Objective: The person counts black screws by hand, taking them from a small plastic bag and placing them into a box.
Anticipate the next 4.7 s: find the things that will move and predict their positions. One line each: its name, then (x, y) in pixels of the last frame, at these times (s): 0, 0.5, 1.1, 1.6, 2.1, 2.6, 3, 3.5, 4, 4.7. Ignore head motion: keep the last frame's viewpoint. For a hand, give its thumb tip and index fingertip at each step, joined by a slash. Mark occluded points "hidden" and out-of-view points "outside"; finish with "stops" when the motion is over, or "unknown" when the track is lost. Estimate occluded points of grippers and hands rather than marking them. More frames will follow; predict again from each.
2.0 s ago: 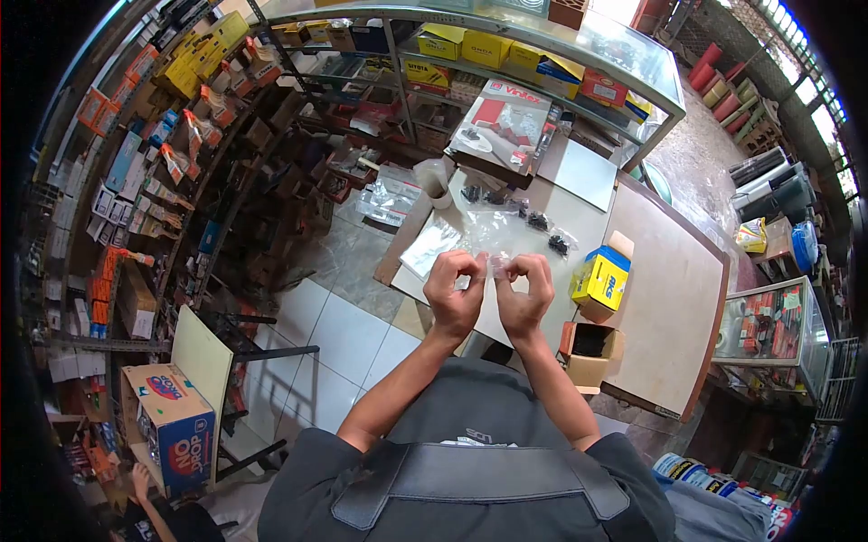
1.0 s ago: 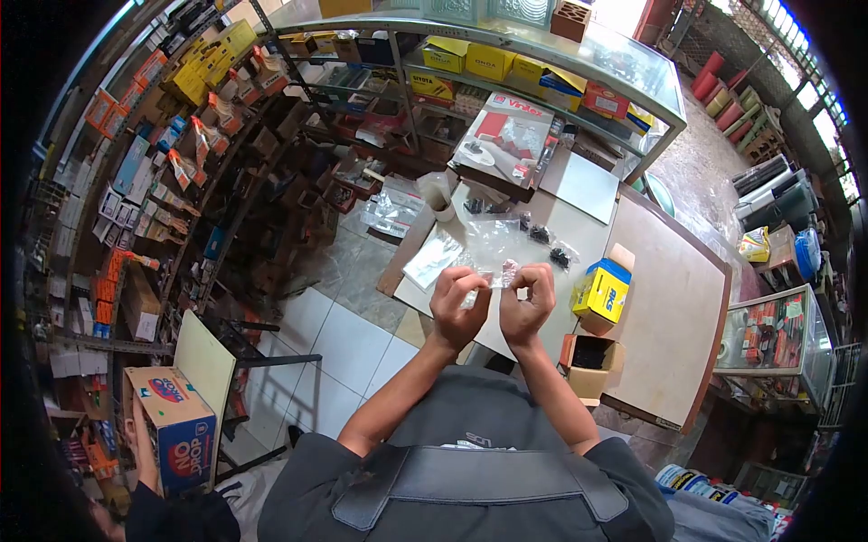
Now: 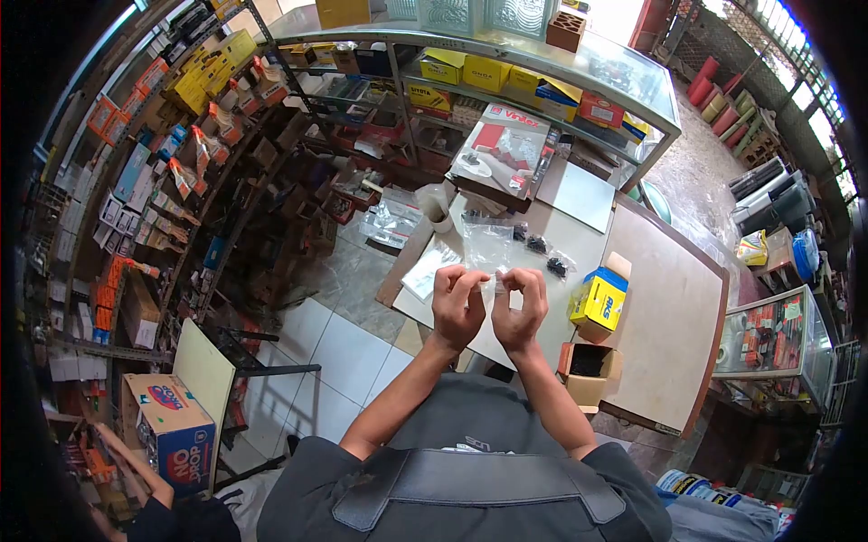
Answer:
small clear plastic bag: (488, 255) (493, 258) (507, 267) (504, 264) (503, 270) (503, 269) (502, 271) (505, 264) (491, 266) (517, 275)
left hand: (476, 280)/(483, 273) (483, 281)/(492, 268) (496, 285)/(492, 284) (499, 283)/(486, 283) (491, 280)/(481, 283) (485, 283)/(494, 277) (489, 284)/(486, 276) (493, 288)/(490, 281) (484, 292)/(484, 289) (500, 289)/(494, 287)
right hand: (502, 279)/(509, 277) (510, 278)/(512, 267) (514, 283)/(524, 284) (517, 280)/(526, 289) (509, 284)/(522, 296) (509, 287)/(518, 289) (506, 291)/(517, 290) (516, 286)/(529, 295) (498, 288)/(512, 292) (523, 293)/(540, 294)

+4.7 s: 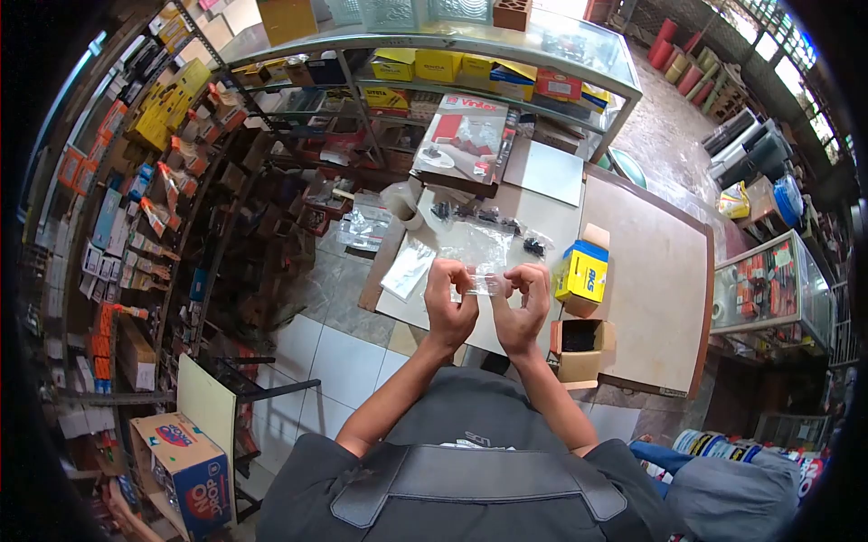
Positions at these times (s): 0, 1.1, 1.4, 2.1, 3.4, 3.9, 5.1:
small clear plastic bag: (486, 262) (497, 287) (506, 301) (515, 312) (469, 299) (476, 294) hidden
left hand: (472, 278)/(465, 277) (496, 291)/(489, 288) (508, 303)/(503, 299) (514, 312)/(510, 312) (466, 301)/(463, 299) (470, 294)/(468, 293) unknown
right hand: (495, 278)/(512, 277) (575, 335)/(581, 327) (567, 339)/(580, 328) (567, 340)/(579, 330) (573, 344)/(577, 337) (570, 340)/(577, 335) (571, 337)/(575, 337)

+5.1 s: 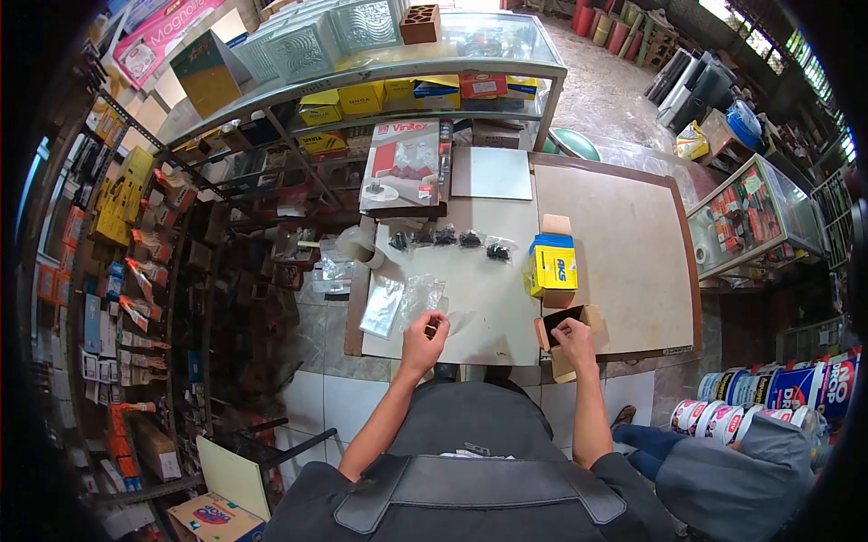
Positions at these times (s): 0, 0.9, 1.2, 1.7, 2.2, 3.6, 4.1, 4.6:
first pinch of black screws: (555, 333) (497, 316) (490, 305) (489, 297) (494, 303) stops
second pinch of black screws: hidden hidden hidden hidden hidden (573, 312) (502, 306) (503, 310)
right hand: (555, 331)/(560, 330) (498, 315)/(494, 313) (496, 311)/(491, 308) (495, 304)/(490, 299) (552, 304)/(554, 300) (574, 311)/(574, 307) (504, 312)/(502, 308) (534, 306)/(534, 300)

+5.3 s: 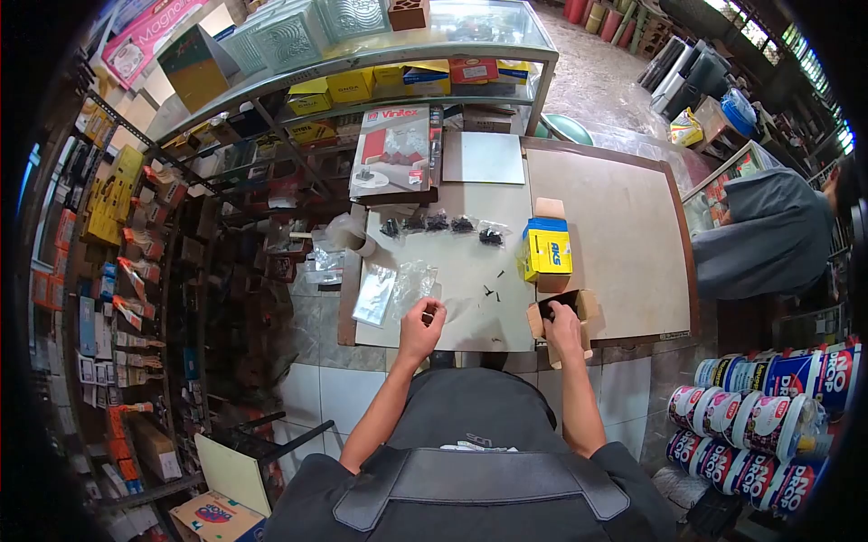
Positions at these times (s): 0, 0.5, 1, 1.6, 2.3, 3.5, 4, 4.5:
third pinch of black screws: hidden hidden (564, 306) (522, 296) (497, 285) (506, 286) stops
right hand: (547, 319)/(551, 304) (547, 317)/(551, 312) (558, 307)/(562, 302) (526, 293)/(525, 287) (504, 291)/(497, 284) (549, 319)/(556, 310) (554, 309)/(557, 306) (552, 319)/(553, 313)

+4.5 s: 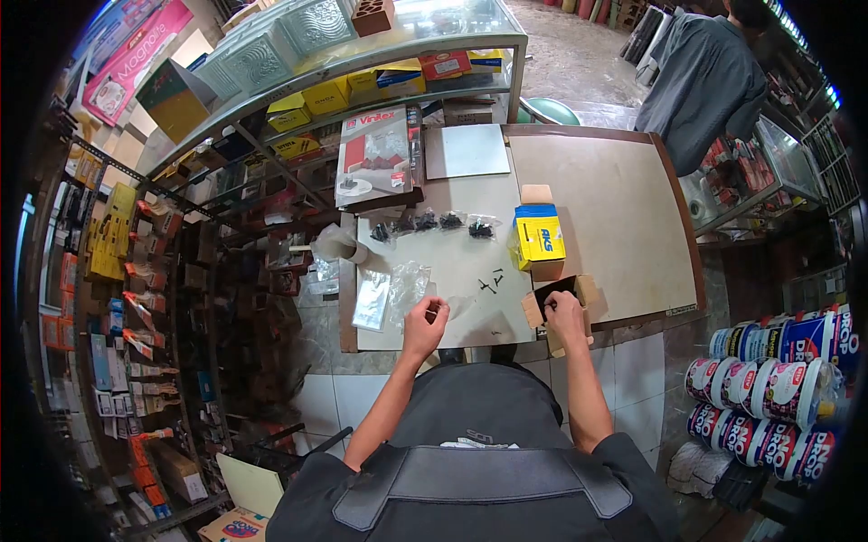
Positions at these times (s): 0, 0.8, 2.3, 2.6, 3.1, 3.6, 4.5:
small clear plastic bag: (456, 306) (457, 306) (472, 306) (480, 303) (476, 324) (441, 319) (410, 327)
fourth pinch of black screws: hidden (561, 295) (499, 273) (494, 281) (494, 281) (494, 281) hidden
fifth pinch of black screws: hidden hidden hidden hidden hidden (550, 300) (482, 284)
left hand: (446, 307)/(443, 306) (447, 306)/(444, 305) (462, 305)/(459, 305) (471, 303)/(468, 304) (468, 323)/(464, 322) (431, 317)/(428, 317) (402, 325)/(401, 324)
right hand: (550, 307)/(550, 301) (556, 295)/(556, 290) (505, 275)/(502, 268) (554, 302)/(558, 296) (548, 313)/(553, 302) (548, 303)/(550, 301) (480, 283)/(483, 283)

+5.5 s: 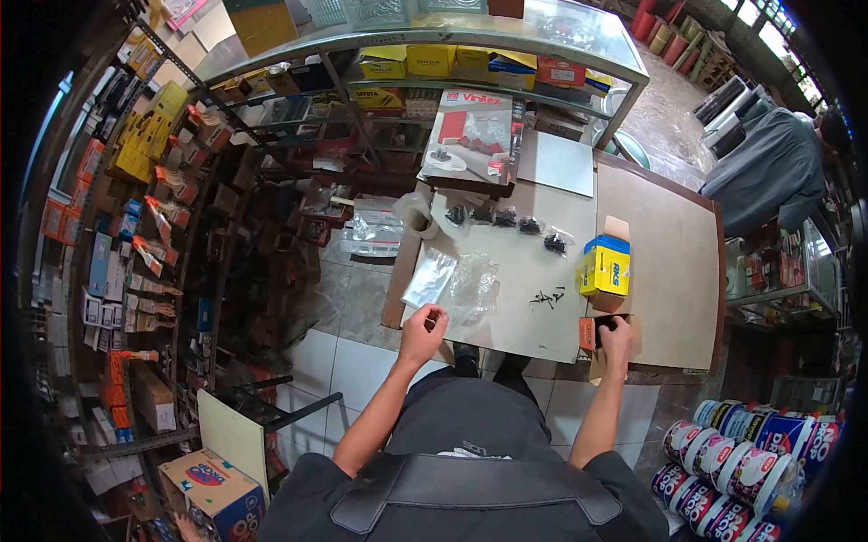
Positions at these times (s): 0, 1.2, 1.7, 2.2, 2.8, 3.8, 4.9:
small clear plastic bag: (454, 322) (510, 315) (518, 319) (519, 323) (510, 326) stops
sixth pinch of black screws: hidden hidden (603, 331) (621, 322) (572, 296) (562, 297) (562, 297)
left hand: (445, 316)/(443, 316) (501, 314)/(497, 312) (510, 318)/(506, 315) (510, 321)/(506, 319) (502, 326)/(497, 325) stops
right hand: (606, 328)/(613, 320) (595, 336)/(601, 330) (600, 332)/(602, 327) (619, 320)/(616, 321) (575, 289)/(565, 284) (610, 319)/(613, 314) (603, 336)/(607, 329)

